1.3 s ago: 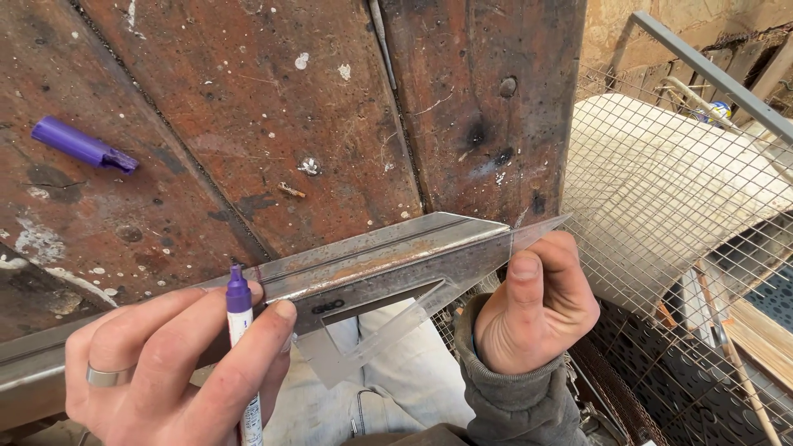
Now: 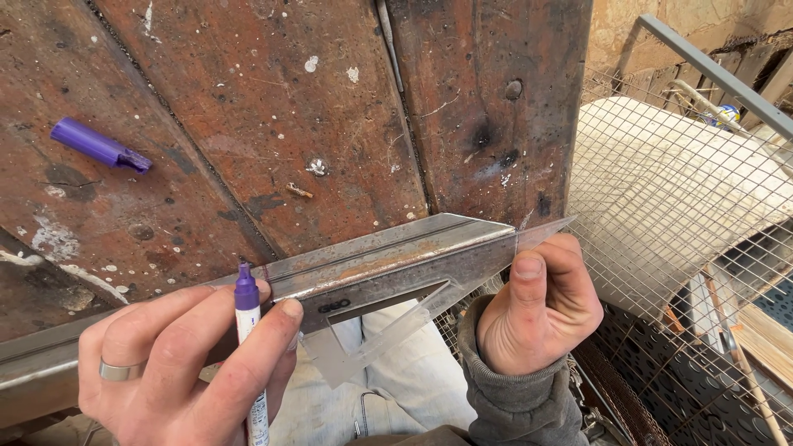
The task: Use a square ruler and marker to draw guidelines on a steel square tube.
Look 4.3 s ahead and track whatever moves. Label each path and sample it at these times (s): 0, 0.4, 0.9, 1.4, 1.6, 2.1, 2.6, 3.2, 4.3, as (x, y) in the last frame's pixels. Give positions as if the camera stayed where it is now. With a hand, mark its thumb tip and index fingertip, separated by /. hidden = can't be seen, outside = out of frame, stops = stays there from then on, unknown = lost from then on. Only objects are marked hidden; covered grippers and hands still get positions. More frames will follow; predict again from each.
white marker with purple tip: (252, 353) (252, 355) (251, 358) (226, 377) (200, 383) outside outside outside outside
clear plastic set square: (409, 284) (410, 286) (410, 288) (392, 302) (365, 309) (359, 305) (359, 300) (357, 296) (362, 293)
left hand: (288, 330)/(292, 309) (288, 330)/(293, 311) (287, 334)/(292, 313) (248, 365)/(253, 328) (220, 378)/(220, 341) outside/(139, 423) (187, 412)/(148, 412) (196, 418)/(155, 419) outside/(166, 436)
right hand: (524, 252)/(514, 261) (525, 256)/(515, 265) (530, 256)/(519, 261) (311, 366)/(306, 352) (295, 371)/(289, 343) (286, 372)/(277, 339) (286, 373)/(271, 339) (286, 373)/(271, 338) (287, 366)/(276, 327)

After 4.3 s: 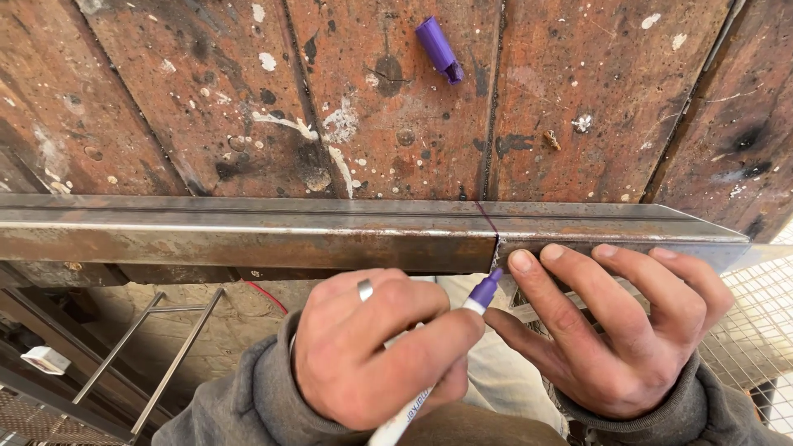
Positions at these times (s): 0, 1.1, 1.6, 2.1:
white marker with purple tip: (440, 359) (466, 353) (461, 367) (464, 353)
left hand: (465, 343)/(465, 313) (469, 318)/(486, 280) (462, 334)/(478, 299) (466, 306)/(481, 284)

